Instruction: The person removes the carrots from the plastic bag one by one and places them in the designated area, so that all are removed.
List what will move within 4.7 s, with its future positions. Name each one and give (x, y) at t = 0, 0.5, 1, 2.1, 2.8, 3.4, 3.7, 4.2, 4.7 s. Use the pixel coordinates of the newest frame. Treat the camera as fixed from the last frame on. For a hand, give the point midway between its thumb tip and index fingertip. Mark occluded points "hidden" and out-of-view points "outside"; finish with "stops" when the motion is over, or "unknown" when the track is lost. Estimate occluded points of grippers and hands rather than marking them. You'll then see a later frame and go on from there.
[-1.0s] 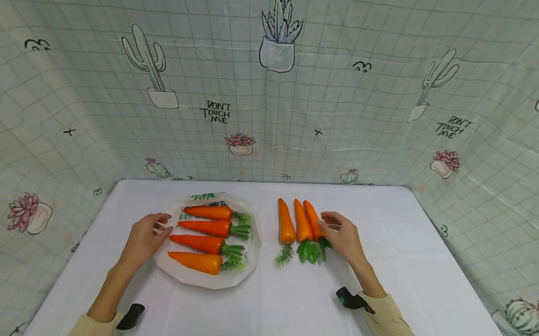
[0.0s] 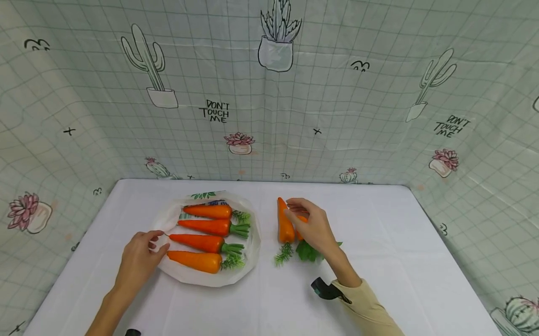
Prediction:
light orange carrot with feathery leaves: (200, 261) (200, 261) (200, 261) (200, 261) (197, 261) (197, 261) (197, 261) (199, 259) (205, 241)
left hand: (170, 240) (170, 247) (167, 249) stops
right hand: (287, 207) (262, 211) (239, 220) (208, 252) (206, 262) (210, 259) (212, 264) (216, 261) (218, 246)

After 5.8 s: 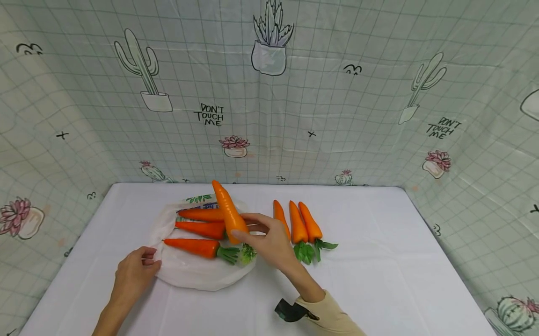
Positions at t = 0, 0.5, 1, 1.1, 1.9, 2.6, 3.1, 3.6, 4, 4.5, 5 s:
light orange carrot with feathery leaves: (231, 215) (246, 213) (261, 215) (263, 215) (294, 211) (322, 209) (336, 208) (333, 214) (327, 220) (322, 224) (321, 226)
left hand: (163, 256) (162, 256) (163, 256) (163, 256) (163, 255) (162, 256) (163, 256) (163, 255) (163, 256) (163, 254) (165, 241)
right hand: (240, 224) (255, 223) (271, 224) (273, 223) (302, 220) (329, 217) (342, 214) (340, 219) (333, 223) (330, 225) (329, 225)

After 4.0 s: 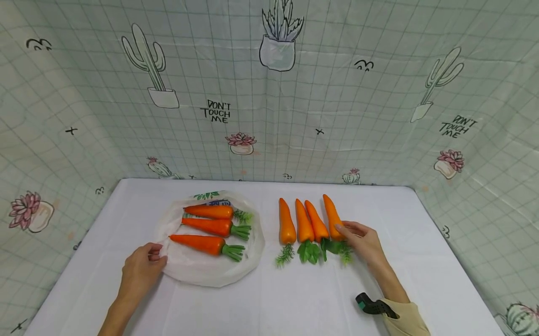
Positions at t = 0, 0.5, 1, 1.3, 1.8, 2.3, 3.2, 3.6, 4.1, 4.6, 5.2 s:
left hand: (169, 252) (169, 250) (171, 237) (170, 231) (172, 224) (178, 220) (179, 222) (180, 223) (177, 223) stops
right hand: (340, 223) (336, 225) (336, 224) (334, 220) (323, 215) (307, 212) (269, 206) (251, 206) (229, 216) (215, 228) (211, 242)

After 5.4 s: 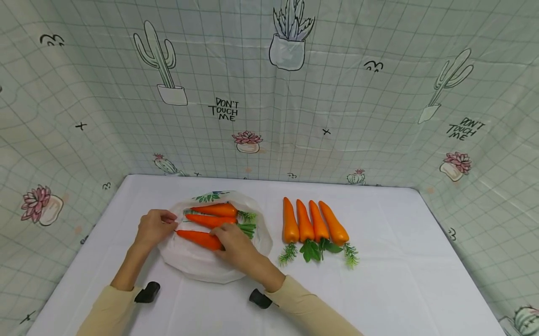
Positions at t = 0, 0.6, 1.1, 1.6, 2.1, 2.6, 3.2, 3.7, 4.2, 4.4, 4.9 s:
red-orange carrot with green stalks: (205, 240) (209, 240) (214, 235) (218, 216) (226, 196) (242, 192) (267, 191) (284, 195) (303, 198) (310, 200) (330, 201)
right hand: (216, 242) (221, 242) (227, 238) (227, 224) (233, 209) (248, 204) (273, 202) (290, 205) (308, 209) (316, 210) (335, 211)

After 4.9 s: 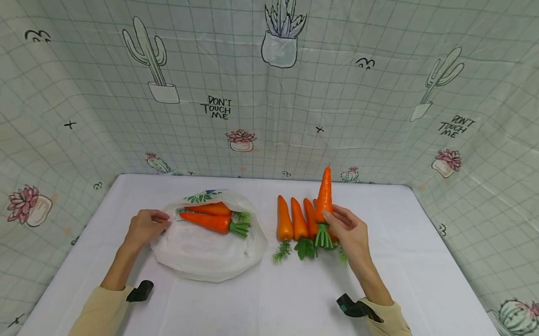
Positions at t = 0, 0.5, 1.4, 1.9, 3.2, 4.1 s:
red-orange carrot with green stalks: (324, 199) (344, 199) (362, 207) (354, 213) (342, 220) (344, 220)
left hand: (172, 221) (173, 221) (172, 221) (173, 221) (173, 221) (180, 207)
right hand: (329, 208) (349, 210) (366, 215) (358, 220) (349, 223) (337, 215)

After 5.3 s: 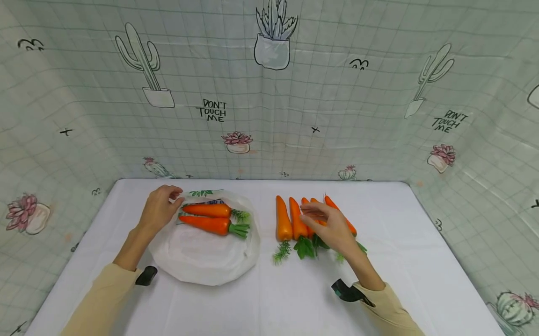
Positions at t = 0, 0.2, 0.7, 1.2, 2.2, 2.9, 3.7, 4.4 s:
left hand: (186, 195) (187, 195) (189, 198) (189, 201) (189, 207) (188, 208) stops
right hand: (303, 213) (296, 212) (272, 211) (252, 211) (222, 219) (215, 227) stops

